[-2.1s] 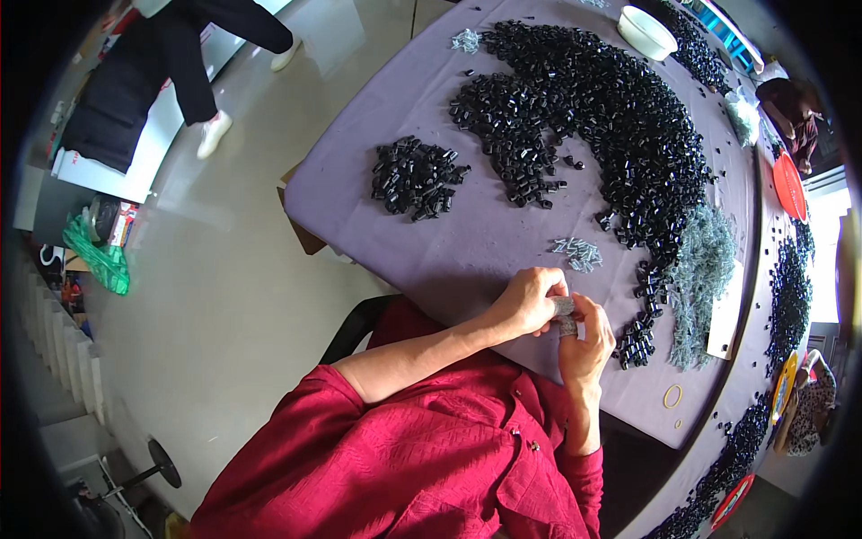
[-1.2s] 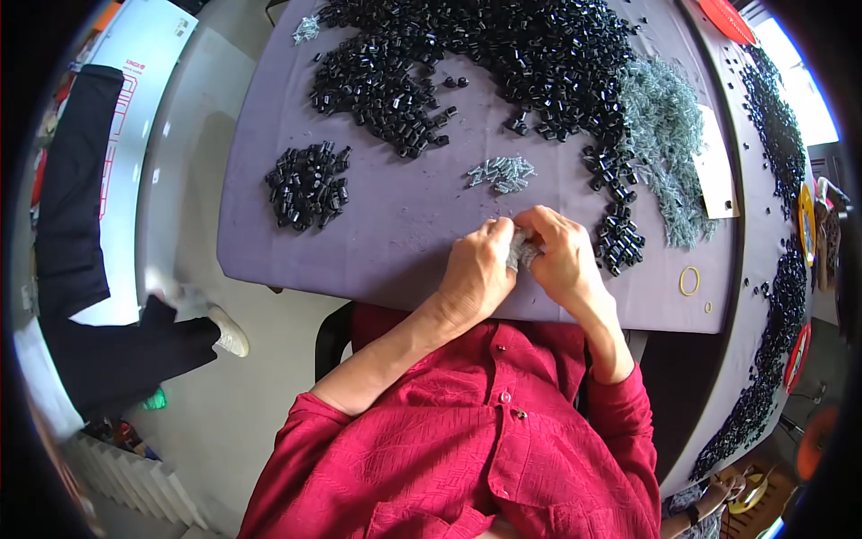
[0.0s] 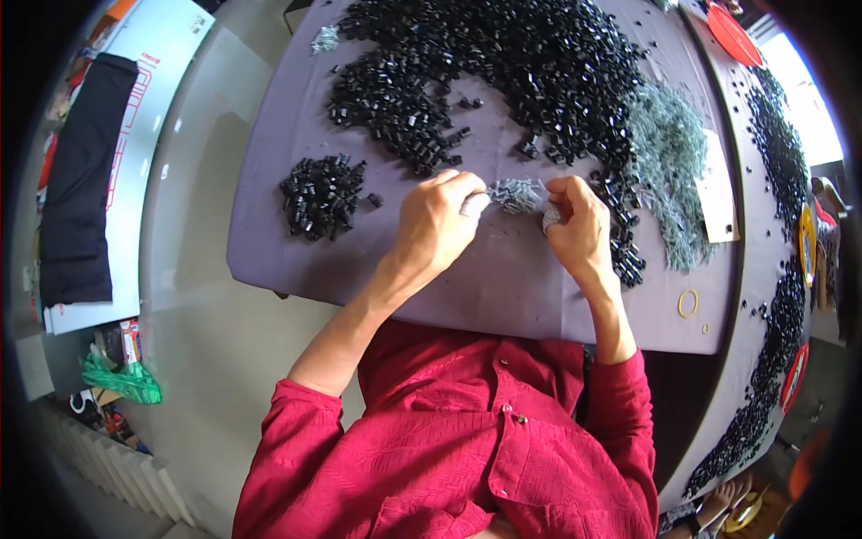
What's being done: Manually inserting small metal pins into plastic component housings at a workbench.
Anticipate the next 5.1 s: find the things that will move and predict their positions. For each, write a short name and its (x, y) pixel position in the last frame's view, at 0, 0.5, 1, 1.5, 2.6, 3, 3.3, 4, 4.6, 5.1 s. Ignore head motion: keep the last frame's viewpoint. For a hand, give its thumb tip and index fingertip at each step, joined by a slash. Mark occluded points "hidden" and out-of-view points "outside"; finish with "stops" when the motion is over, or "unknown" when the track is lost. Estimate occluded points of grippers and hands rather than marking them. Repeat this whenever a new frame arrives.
left hand: (478, 197)/(478, 186) (494, 160)/(495, 157) (440, 104)/(437, 97) (443, 98)/(443, 102) (459, 98)/(467, 88) (497, 208)/(506, 198) (494, 196)/(501, 189) (461, 129)/(457, 122) (442, 99)/(450, 89) (459, 106)/(454, 94)
right hand: (554, 216)/(552, 191) (559, 232)/(555, 207) (556, 236)/(545, 206) (550, 234)/(539, 209) (548, 228)/(541, 205) (549, 241)/(548, 216) (555, 247)/(551, 225) (554, 257)/(546, 229) stops

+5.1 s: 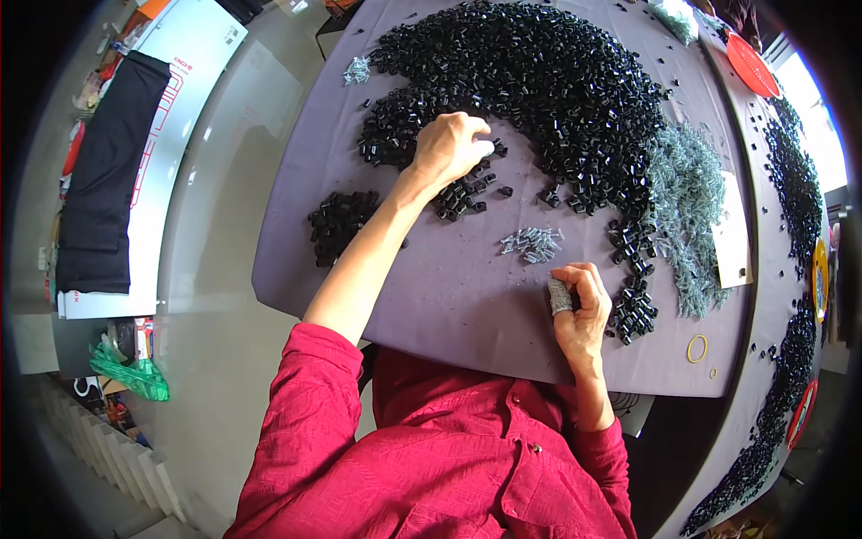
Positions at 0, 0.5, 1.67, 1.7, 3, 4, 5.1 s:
small black plastic housing: hidden hidden (530, 274) (530, 274) (504, 256) hidden hidden
small black plastic housing: (505, 191) (505, 191) (505, 191) (505, 191) (505, 191) (502, 183) (513, 261)
small metal pin: hidden hidden (536, 277) (536, 277) (511, 256) hidden hidden
left hand: (485, 148)/(481, 135) (486, 143)/(484, 135) (512, 269)/(524, 262) (513, 270)/(525, 262) (491, 258)/(499, 245) (492, 258)/(500, 245) (499, 271)/(510, 258)
right hand: (568, 302)/(560, 275) (569, 302)/(560, 275) (538, 288)/(543, 273) (538, 288)/(543, 274) (583, 247)/(573, 224) (517, 194)/(509, 185) (521, 272)/(518, 259)

